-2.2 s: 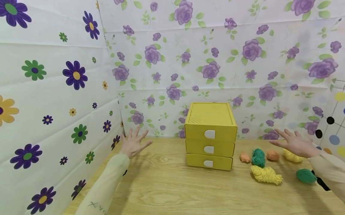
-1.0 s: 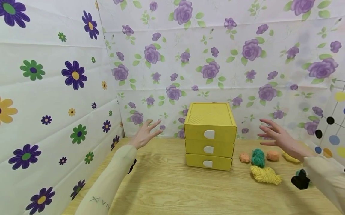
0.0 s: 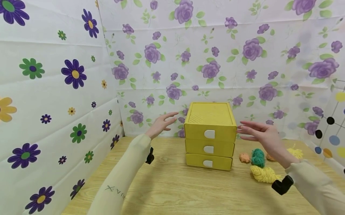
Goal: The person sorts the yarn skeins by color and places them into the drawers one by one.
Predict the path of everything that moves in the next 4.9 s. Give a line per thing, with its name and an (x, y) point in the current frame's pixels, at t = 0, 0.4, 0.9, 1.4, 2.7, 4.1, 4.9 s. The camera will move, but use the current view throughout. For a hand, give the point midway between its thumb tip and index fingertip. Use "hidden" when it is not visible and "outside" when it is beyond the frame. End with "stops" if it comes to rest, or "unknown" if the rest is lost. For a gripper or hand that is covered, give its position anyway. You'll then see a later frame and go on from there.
yellow drawer with white handle: (211, 133) (211, 133) (211, 133) (211, 132) (210, 134) (211, 139) (211, 140)
left hand: (175, 115) (182, 114) (186, 114) stops
right hand: (238, 125) (223, 132) (215, 133) (213, 132) (213, 134) (214, 140) (215, 143)

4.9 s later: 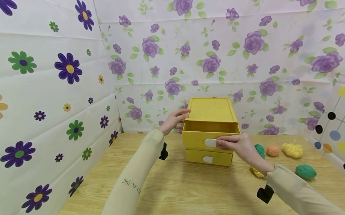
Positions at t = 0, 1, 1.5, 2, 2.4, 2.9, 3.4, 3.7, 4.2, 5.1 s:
right hand: (215, 140) (242, 127) (251, 119) (247, 124) (243, 132) (241, 139) (240, 143) (239, 146) (238, 149) (236, 149)

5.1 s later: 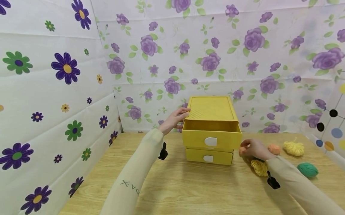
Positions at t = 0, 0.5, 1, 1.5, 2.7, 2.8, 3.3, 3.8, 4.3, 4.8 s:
small orange yarn skein: (244, 151) (246, 145) (246, 141) (246, 140) (253, 130) (252, 129) (252, 123) (241, 118) (224, 116) (211, 116)
right hand: (237, 148) (239, 141) (240, 138) (240, 137) (247, 127) (248, 126) (247, 120) (235, 116) (220, 113) (205, 114)

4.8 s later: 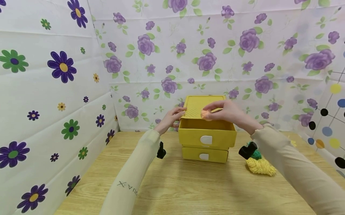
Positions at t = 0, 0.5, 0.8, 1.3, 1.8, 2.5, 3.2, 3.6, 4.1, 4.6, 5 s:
small orange yarn skein: (206, 115) (197, 117) (192, 125) (185, 128) stops
right hand: (201, 113) (193, 116) (192, 115) (195, 113) (202, 111) (220, 107) (239, 111) (251, 116) (259, 124) (262, 132) (262, 138)

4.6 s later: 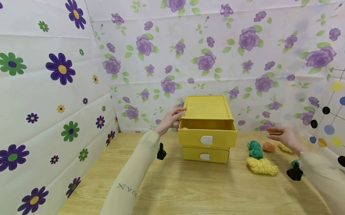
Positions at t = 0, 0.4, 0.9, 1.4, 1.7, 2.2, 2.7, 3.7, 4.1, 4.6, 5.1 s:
round orange yarn skein: (269, 147) (269, 147) (269, 147) (268, 147) (268, 146) (265, 141) (259, 136) (248, 133) (247, 129) (242, 119) (230, 116)
right hand: (262, 131) (263, 137) (262, 141) (261, 143) (260, 143) (258, 137) (255, 133) (246, 129) (245, 125) (241, 116) (229, 112)

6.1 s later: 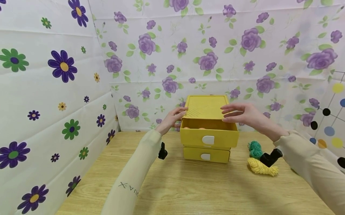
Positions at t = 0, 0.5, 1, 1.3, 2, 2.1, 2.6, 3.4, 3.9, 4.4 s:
yellow drawer with white handle: (209, 134) (209, 134) (209, 134) (209, 135) (209, 134) (209, 134) (208, 131) (208, 126) stops
right hand: (220, 113) (218, 121) (215, 132) (214, 136) (211, 137) (211, 136) (210, 131) (209, 126) (210, 127) (211, 136)

